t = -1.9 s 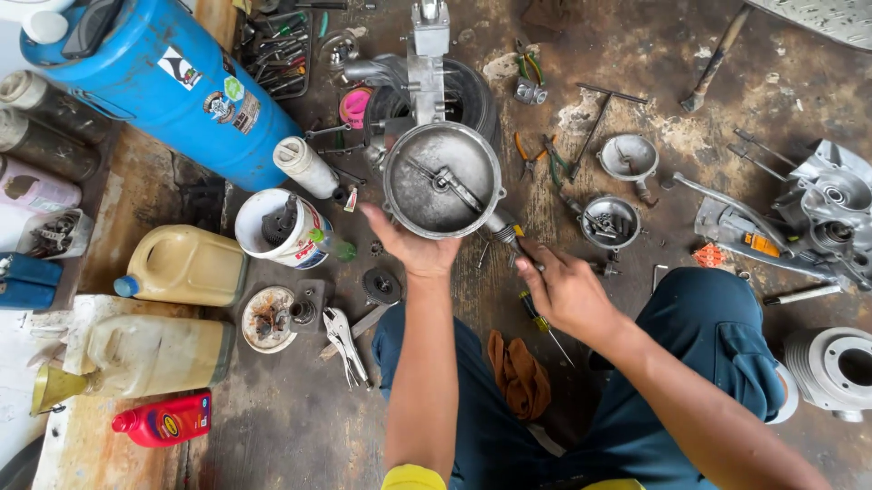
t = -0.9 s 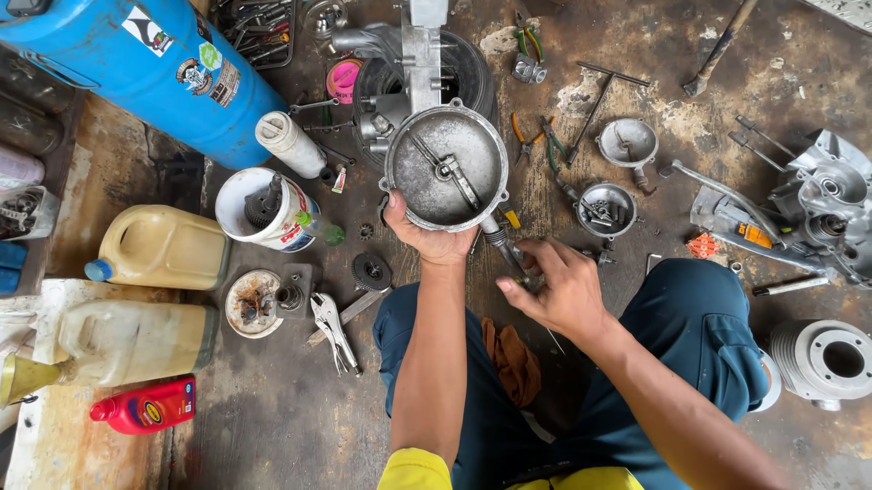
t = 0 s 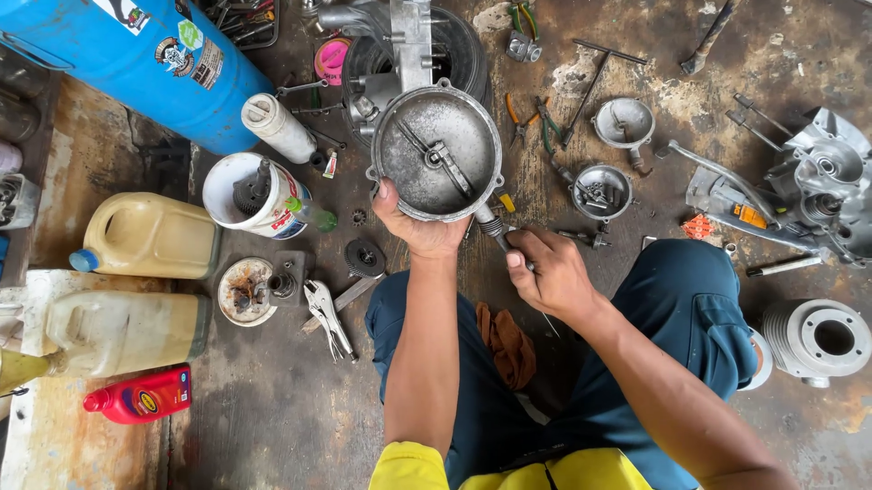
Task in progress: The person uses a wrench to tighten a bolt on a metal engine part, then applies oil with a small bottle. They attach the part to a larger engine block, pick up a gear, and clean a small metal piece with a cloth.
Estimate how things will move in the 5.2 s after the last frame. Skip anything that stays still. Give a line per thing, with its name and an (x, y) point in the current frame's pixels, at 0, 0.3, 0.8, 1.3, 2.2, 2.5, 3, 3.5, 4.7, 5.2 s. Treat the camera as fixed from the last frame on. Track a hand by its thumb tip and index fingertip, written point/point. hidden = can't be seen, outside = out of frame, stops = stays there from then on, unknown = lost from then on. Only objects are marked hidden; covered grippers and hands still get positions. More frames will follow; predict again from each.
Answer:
round metal clutch cover: (436, 154) (438, 149) (435, 150) (439, 152) (475, 213) (476, 214) (477, 215) (490, 194) (488, 188) (496, 182)
left hand: (388, 184)/(400, 136) (386, 182)/(400, 132) (388, 185)/(395, 132) (388, 193)/(398, 138) (391, 213)/(450, 140) (402, 288)/(461, 140) (421, 294)/(466, 149) (491, 268)/(494, 134) (469, 243)/(469, 132) (479, 230)/(461, 121)
right hand: (519, 252)/(504, 242) (542, 230)/(501, 255) (494, 282)/(505, 244) (549, 229)/(503, 255) (482, 288)/(492, 263) (482, 288)/(494, 265) (480, 286)/(496, 267) (515, 243)/(496, 200) (505, 263)/(492, 220) (476, 282)/(465, 236)

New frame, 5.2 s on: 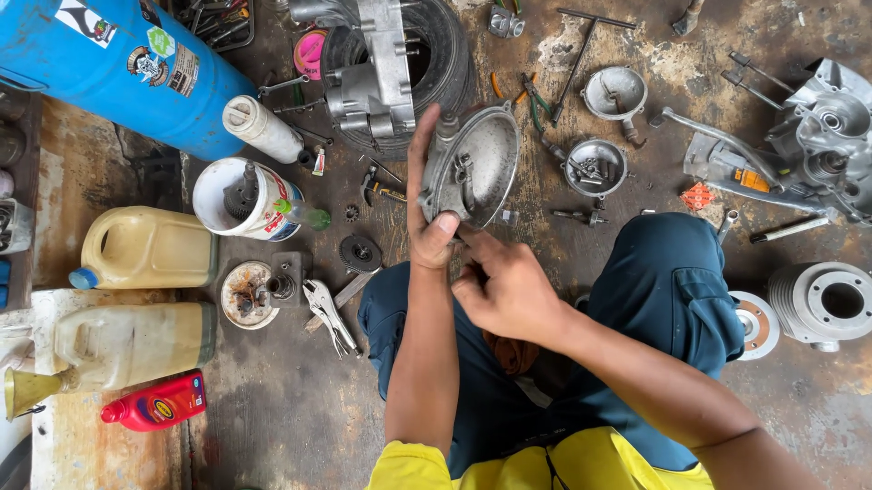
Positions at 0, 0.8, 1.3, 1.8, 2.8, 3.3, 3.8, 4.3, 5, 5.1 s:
round metal clutch cover: (471, 169) (459, 172) (466, 173) (479, 178) (505, 190) (521, 207) (512, 228) (514, 224) (407, 207) (409, 234)
left hand: (457, 221)/(430, 108) (392, 196)/(418, 147) (398, 196)/(423, 148) (420, 200)/(438, 146) (565, 248)/(490, 142) (559, 268)/(533, 188) (537, 273)/(511, 209) (439, 192)/(468, 192) (440, 243)/(363, 143) (435, 255)/(365, 157)
right hand: (461, 274)/(445, 228) (562, 184)/(552, 168) (556, 183)/(547, 170) (564, 166)/(555, 150) (538, 167)/(520, 161) (541, 155)/(524, 164) (515, 174)/(501, 184) (514, 175)/(503, 182) unknown

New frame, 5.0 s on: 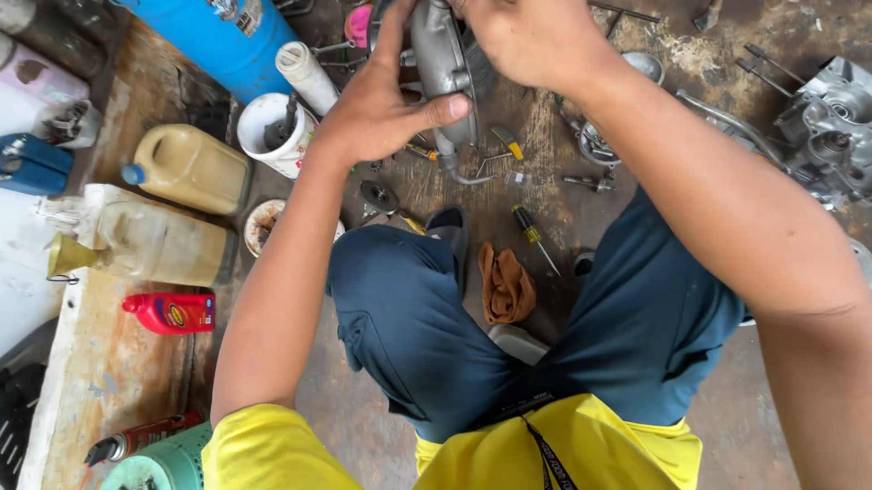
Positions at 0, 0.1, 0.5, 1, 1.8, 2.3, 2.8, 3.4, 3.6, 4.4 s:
round metal clutch cover: (441, 68) (439, 89) (483, 103) (441, 74) (401, 70) (376, 69) (377, 68) (382, 77) (387, 76) (390, 88)
aluminium engine crankcase with intake pipe: outside outside outside outside outside outside (453, 25) (460, 31) (467, 37) (468, 37)
small black rubber tire: (429, 41) (429, 41) (429, 41) (429, 41) (429, 41) (450, 47) (459, 57) stops
left hand: (465, 111)/outside (459, 122)/(414, 13) (360, 48)/(397, 107) (462, 98)/(426, 28) (403, 90)/(383, 61) (367, 78)/(372, 60) (356, 70)/(384, 65) (365, 79)/(387, 74) (375, 77)/(386, 74) (382, 89)/(381, 81)

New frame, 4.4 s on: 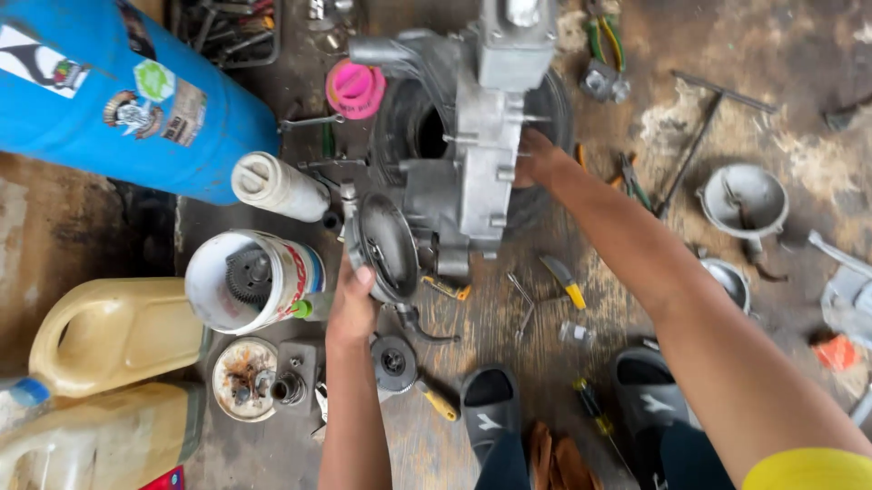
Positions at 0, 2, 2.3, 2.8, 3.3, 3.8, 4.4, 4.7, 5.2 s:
round metal clutch cover: (383, 246) (455, 244) (465, 234) (449, 242) (468, 233) (468, 222) (457, 231) (459, 233) (471, 243)
aluminium engine crankcase with intake pipe: (482, 143) (508, 200) (523, 203) (538, 196) (606, 187) (602, 164) (610, 166) stops
small black rubber tire: (471, 139) (516, 187) (519, 180) stops
left hand: (375, 268)/(367, 221) (456, 253)/(441, 207) (454, 244)/(445, 204) (425, 250)/(450, 221) (457, 236)/(439, 203) (467, 230)/(447, 193) (458, 242)/(436, 201) (463, 243)/(439, 201) (486, 259)/(442, 202)
right hand: (519, 180)/(517, 170) (548, 226)/(557, 219) (563, 257)/(576, 243) (546, 245)/(558, 240) (644, 207)/(649, 199) (581, 212)/(655, 184) (616, 213)/(657, 178) (610, 212)/(651, 176) (591, 193)/(661, 178)

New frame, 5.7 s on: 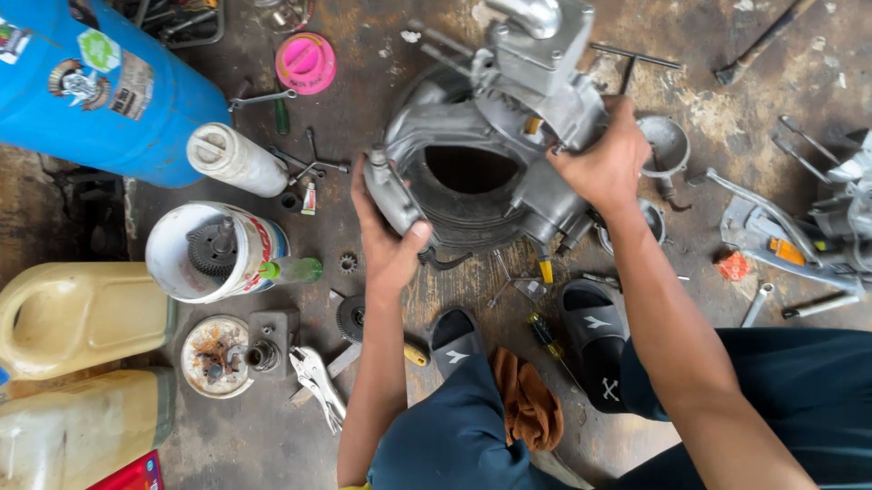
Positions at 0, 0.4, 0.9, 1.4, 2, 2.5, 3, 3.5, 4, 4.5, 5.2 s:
round metal clutch cover: (396, 201) (406, 200) (421, 212) (430, 212) (388, 234) (277, 344) (275, 454) (287, 451) (291, 465) stops
aluminium engine crankcase with intake pipe: (538, 116) (528, 128) (523, 131) (522, 133) (411, 207) stops
left hand: (432, 228)/(362, 162) (434, 215)/(372, 164) (445, 226)/(396, 180) (454, 230)/(404, 183) (399, 250)/(357, 211) (227, 389)/(253, 350) outside/(253, 486) (270, 488)/(280, 481) (279, 447)/(262, 459) (346, 348)/(327, 323) (352, 341)/(337, 317)
right hand: (549, 149)/(600, 112) (538, 154)/(585, 119) (526, 146)/(584, 106) (529, 168)/(586, 104) (432, 242)/(431, 219) (313, 341)/(317, 327) (316, 451)/(298, 437) (310, 434)/(299, 426) (342, 308)/(341, 307) (353, 317)/(353, 310) (358, 311)/(357, 308)

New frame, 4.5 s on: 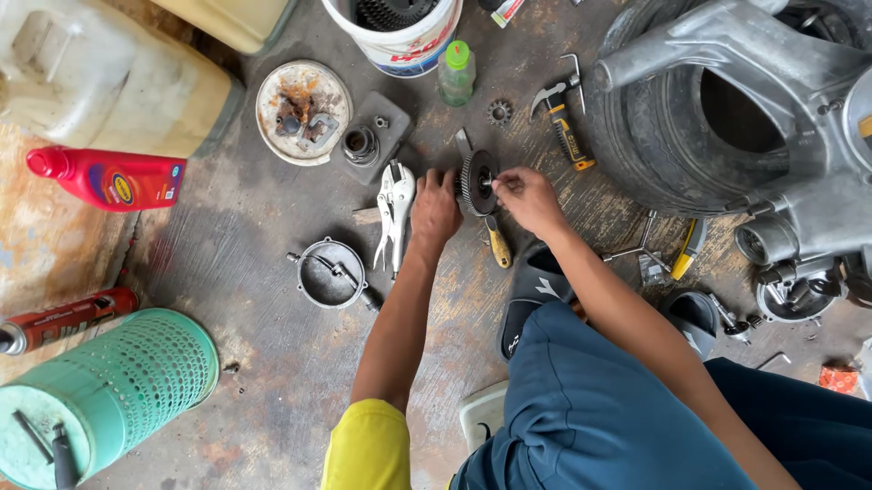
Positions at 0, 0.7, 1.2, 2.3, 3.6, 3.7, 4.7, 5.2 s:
silver locking pliers: (394, 212) (394, 212) (394, 212) (444, 204) (441, 236) (440, 235) (381, 249) (387, 248)
small metal bushing: hidden hidden hidden (443, 169) (413, 207) (411, 208) (401, 232) (400, 229)
left hand: (450, 208)/(453, 171) (462, 206)/(466, 173) (460, 203)/(462, 163) (447, 246)/(433, 244) (444, 266)/(455, 268) (445, 267)/(455, 270) (409, 261)/(390, 272) (417, 272)/(389, 274)
right hand: (500, 186)/(500, 180) (506, 184)/(505, 180) (510, 184)/(512, 179) (455, 264)/(445, 240) (455, 269)/(459, 257) (456, 273)/(458, 259) (418, 262)/(420, 260) (402, 237)/(398, 223)

